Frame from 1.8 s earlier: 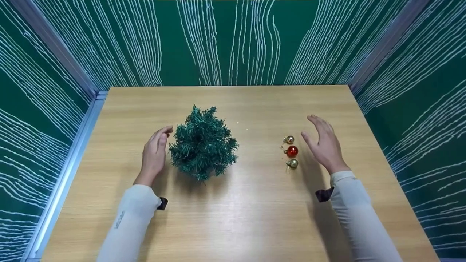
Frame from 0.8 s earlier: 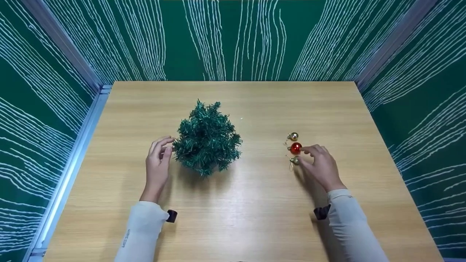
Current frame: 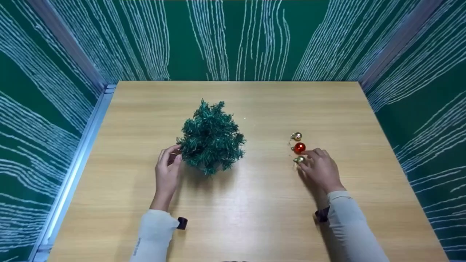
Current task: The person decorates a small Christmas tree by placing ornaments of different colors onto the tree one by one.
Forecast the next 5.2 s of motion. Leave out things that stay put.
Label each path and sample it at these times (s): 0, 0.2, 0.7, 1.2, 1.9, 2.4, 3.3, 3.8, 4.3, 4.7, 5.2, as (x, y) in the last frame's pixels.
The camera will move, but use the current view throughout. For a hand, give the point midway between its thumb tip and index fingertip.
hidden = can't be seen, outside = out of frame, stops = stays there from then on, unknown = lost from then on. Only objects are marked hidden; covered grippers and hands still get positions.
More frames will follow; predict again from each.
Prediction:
small gold ball ornament: (300, 160) (300, 160) (300, 160) (300, 159) (300, 160) (301, 161) (300, 161) (300, 161) (295, 162) (290, 162) (284, 163)
left hand: (190, 148) (190, 151) (192, 152) (191, 152) (192, 152) (191, 153) (192, 153) (193, 154) (195, 157) (197, 159) (200, 162)
right hand: (309, 157) (308, 158) (308, 158) (308, 158) (310, 158) (310, 160) (308, 161) (308, 161) (302, 161) (298, 161) (292, 162)

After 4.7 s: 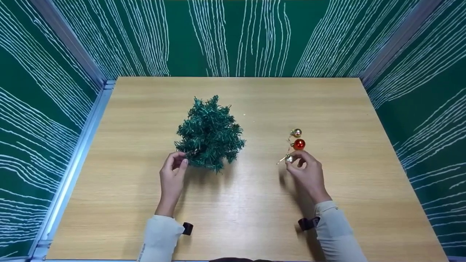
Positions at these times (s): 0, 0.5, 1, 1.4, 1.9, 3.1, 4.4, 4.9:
small gold ball ornament: (289, 159) (283, 160) (278, 161) (275, 162) (271, 162) (254, 165) (243, 169) (241, 169)
left hand: (195, 155) (199, 158) (201, 160) (203, 161) (205, 162) (205, 163) (218, 167) (236, 174)
right hand: (298, 158) (292, 158) (287, 160) (284, 161) (280, 161) (263, 164) (252, 167) (250, 168)

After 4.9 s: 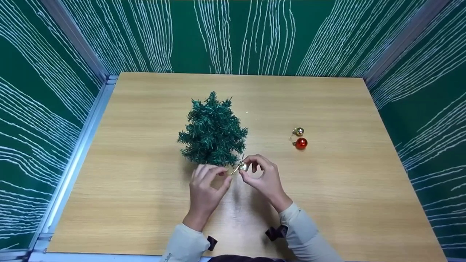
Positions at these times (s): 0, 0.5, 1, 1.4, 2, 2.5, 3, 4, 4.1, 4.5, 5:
small gold ball ornament: (242, 167) (242, 168) (241, 170) (238, 174) (230, 179) (229, 178) (227, 175) (226, 173) (226, 173) (225, 174) (219, 172)
left hand: (238, 171) (239, 171) (233, 169) (231, 167) (232, 165) (234, 165) (233, 166) (232, 166) (231, 166) (226, 167) (222, 162)
right hand: (252, 166) (251, 167) (250, 169) (248, 173) (239, 180) (239, 179) (239, 172) (237, 166) (237, 165) (237, 165) (234, 163)

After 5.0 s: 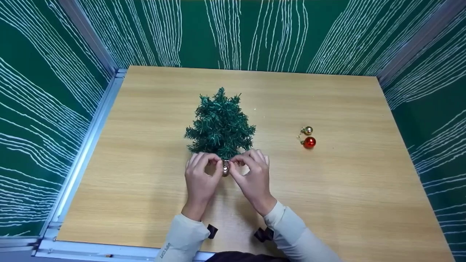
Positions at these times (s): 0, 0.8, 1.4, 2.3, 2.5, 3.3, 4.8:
right hand: (240, 160) (239, 154) (240, 159) (242, 158) (249, 156) (307, 139) (319, 141)

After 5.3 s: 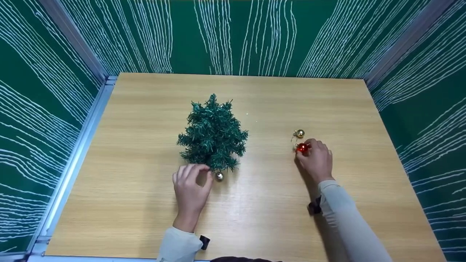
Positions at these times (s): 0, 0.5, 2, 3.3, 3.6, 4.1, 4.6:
small gold ball ornament: (219, 176) (219, 176) (214, 177) (204, 176) stops
red ball ornament: (302, 148) (300, 149) (288, 161) (275, 167) (274, 168) (270, 169) (266, 169)
left hand: (219, 169) (217, 169) (211, 167) (203, 164) stops
right hand: (311, 147) (306, 147) (296, 159) (284, 165) (283, 166) (280, 167) (275, 167)

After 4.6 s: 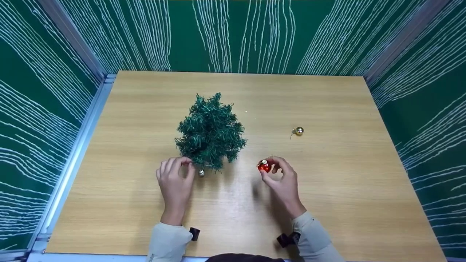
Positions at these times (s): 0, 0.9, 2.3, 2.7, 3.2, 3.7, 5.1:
red ball ornament: (264, 166) (255, 167) (241, 170) (240, 170) (239, 172) (236, 180) (232, 180)
left hand: (199, 161) (203, 161) (240, 167) (238, 167) (236, 166) (239, 166) (245, 171)
right hand: (274, 164) (265, 165) (249, 167) (248, 167) (248, 169) (246, 176) (246, 175)

